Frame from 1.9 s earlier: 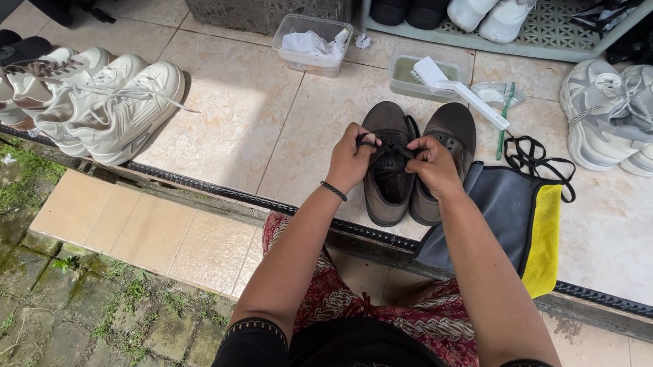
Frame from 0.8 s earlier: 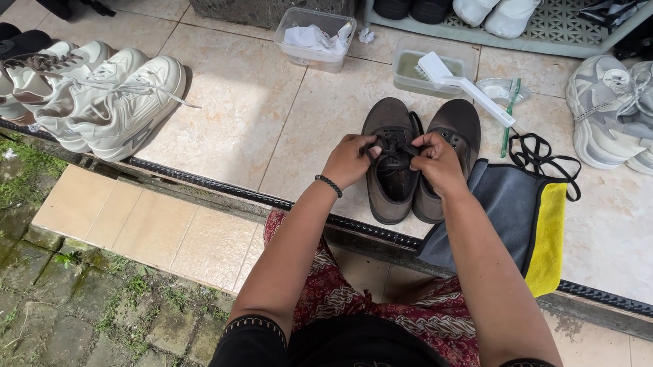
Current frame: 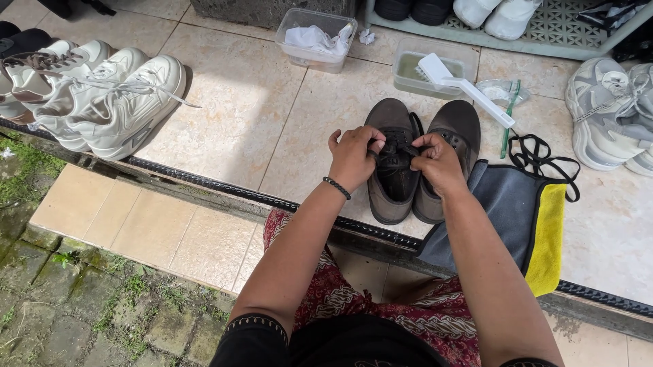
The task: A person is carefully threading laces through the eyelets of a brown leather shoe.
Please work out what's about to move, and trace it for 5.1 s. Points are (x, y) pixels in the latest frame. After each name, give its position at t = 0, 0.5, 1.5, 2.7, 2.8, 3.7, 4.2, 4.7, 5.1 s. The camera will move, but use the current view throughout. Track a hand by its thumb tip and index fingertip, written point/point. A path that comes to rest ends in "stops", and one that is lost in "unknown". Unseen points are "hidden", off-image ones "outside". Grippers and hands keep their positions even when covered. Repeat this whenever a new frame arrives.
left hand: (382, 142)/(380, 143) (380, 130)/(378, 132) (395, 174)/(392, 173) (382, 161)/(381, 153) (378, 159)/(377, 155) (379, 163)/(377, 162) (378, 163)/(376, 166) (380, 163)/(377, 165) (384, 144)/(376, 143)
right hand: (414, 164)/(414, 144) (415, 164)/(413, 146) (411, 159)/(415, 153) (413, 151)/(419, 148) (417, 151)/(422, 148) (428, 134)/(426, 126) (403, 136)/(399, 136) (418, 134)/(413, 127) (411, 156)/(414, 138)

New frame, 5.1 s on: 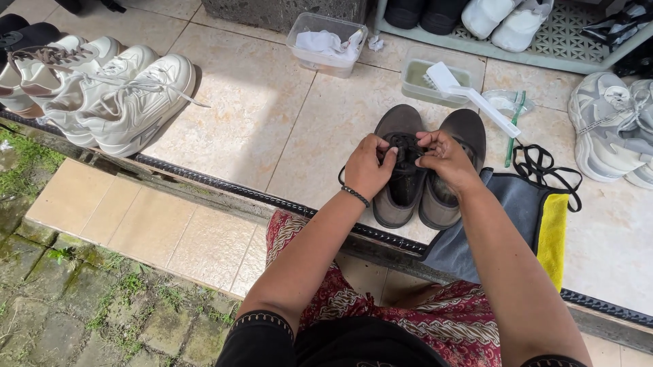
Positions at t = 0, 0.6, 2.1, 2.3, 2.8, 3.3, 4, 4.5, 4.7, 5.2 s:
black shoelace: (404, 152) (402, 150) (397, 149) (397, 148) (398, 149) (395, 149) (389, 146) (403, 155) stops
left hand: (393, 149)/(385, 148) (381, 147)/(380, 150) (370, 133)/(376, 140) (370, 134)/(376, 140) (367, 136)/(373, 140) (360, 135)/(369, 138) (357, 122)/(345, 123) (395, 157)/(392, 157) (383, 139)/(379, 143) (391, 153)/(389, 153)
right hand: (418, 162)/(422, 144) (419, 165)/(420, 153) (417, 162)/(421, 156) (417, 160)/(421, 156) (436, 165)/(424, 151) (427, 163)/(426, 160) (412, 165)/(419, 156) (408, 172)/(419, 161) stops

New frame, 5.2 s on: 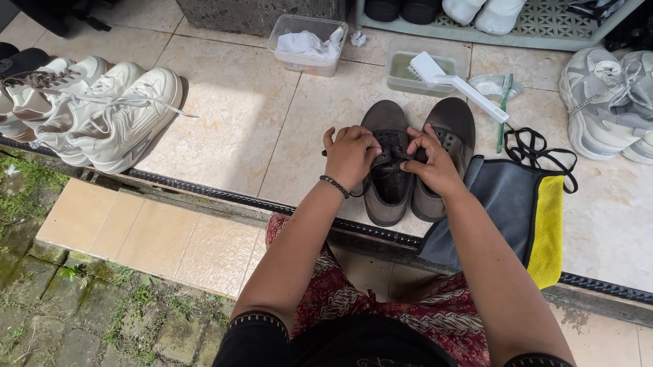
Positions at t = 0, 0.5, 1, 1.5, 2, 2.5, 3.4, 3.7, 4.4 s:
left hand: (378, 149)/(376, 148) (354, 134)/(357, 123) (389, 159)/(378, 142) (378, 156)/(378, 142) (375, 158)/(368, 146) (375, 157)/(366, 148) (377, 158)/(371, 156) stops
right hand: (401, 167)/(408, 155) (404, 168)/(408, 155) (402, 162)/(408, 153) (418, 162)/(413, 146) (401, 148)/(400, 144) (409, 144)/(406, 144) (424, 136)/(420, 141) (408, 143)/(408, 143) (411, 141)/(409, 142)

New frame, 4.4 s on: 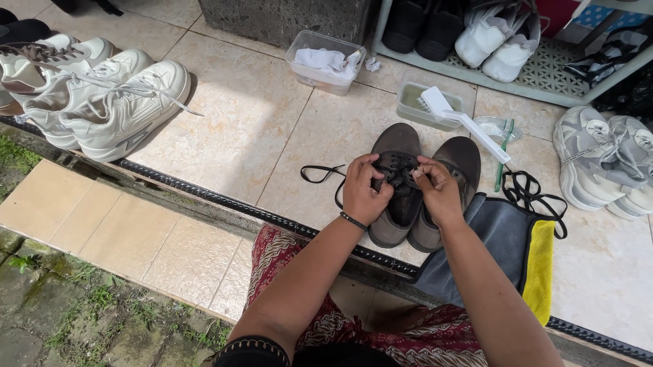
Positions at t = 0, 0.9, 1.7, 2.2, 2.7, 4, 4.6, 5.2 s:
black shoelace: (396, 170) (397, 171) (406, 164) (412, 164) (419, 160) (423, 159) (417, 167) (416, 168)
left hand: (383, 182)/(377, 181) (390, 176)/(382, 170) (415, 181)/(411, 171) (413, 187)/(406, 173) (417, 179)/(414, 167) (424, 178)/(421, 166) (414, 184)/(411, 163) (401, 190)/(401, 166)
right hand: (417, 170)/(414, 171) (422, 169)/(417, 169) (436, 167)/(430, 165) (420, 169)/(423, 173) (424, 161)/(431, 163) (425, 169)/(420, 167) (410, 173)/(416, 171) (414, 171)/(421, 176)

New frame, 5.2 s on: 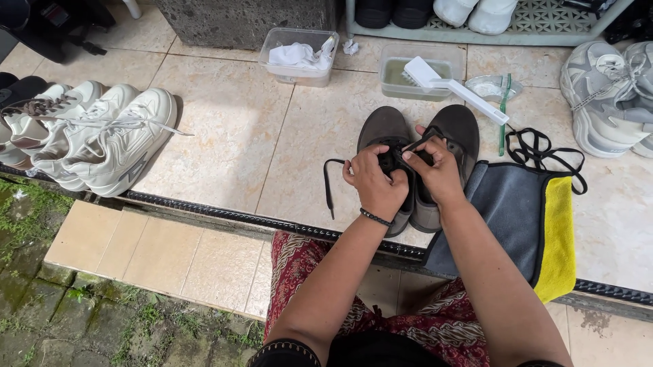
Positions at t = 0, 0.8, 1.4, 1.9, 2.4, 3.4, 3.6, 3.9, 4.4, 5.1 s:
black shoelace: (405, 149) (407, 147) (404, 148) (403, 148) (403, 147) (410, 151) (407, 151) (396, 151) (394, 162) (394, 151)
left hand: (391, 175)/(386, 150) (392, 158)/(400, 153) (395, 161)/(397, 155) (392, 167)/(389, 150) (386, 161)/(382, 145) (385, 168)/(376, 146) (380, 173)/(373, 146) (377, 174)/(374, 147) (377, 174)/(369, 146) (381, 174)/(374, 151)
right hand: (402, 152)/(412, 156) (406, 151)/(406, 146) (404, 149)/(406, 145) (399, 152)/(406, 153) (405, 145)/(403, 135) (433, 131)/(437, 143) (428, 131)/(438, 145) (402, 150)/(401, 147) (402, 181)/(405, 179) (400, 148)/(400, 146)

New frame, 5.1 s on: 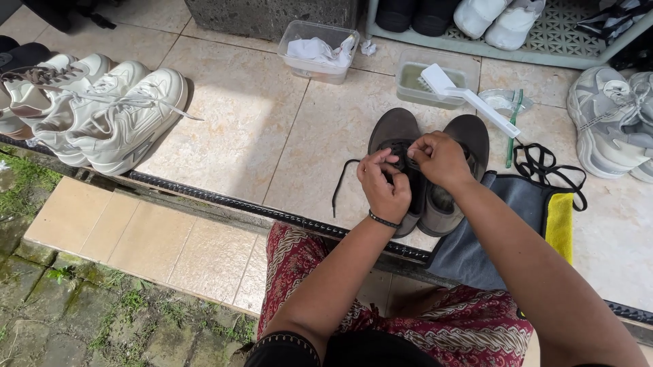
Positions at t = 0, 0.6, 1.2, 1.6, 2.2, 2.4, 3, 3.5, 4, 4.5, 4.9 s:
black shoelace: (405, 154) (407, 155) (411, 151) (411, 147) (418, 141) (419, 142) (419, 141) (424, 143) (429, 142) stops
left hand: (394, 175)/(390, 152) (397, 171)/(396, 150) (390, 169)/(391, 151) (394, 167)/(395, 151) (407, 169)/(404, 151) (404, 170)/(404, 151) (404, 169)/(404, 149) (398, 168)/(402, 149) (390, 168)/(395, 148) stops
right hand: (412, 152)/(412, 150) (415, 150)/(415, 147) (425, 140)/(421, 142) (416, 146)/(419, 147) (436, 137)/(435, 141) (444, 136)/(442, 140) (421, 147)/(422, 144) (430, 141)/(432, 146) (439, 139)/(434, 138) (424, 144)/(426, 140) (437, 140)/(434, 145)

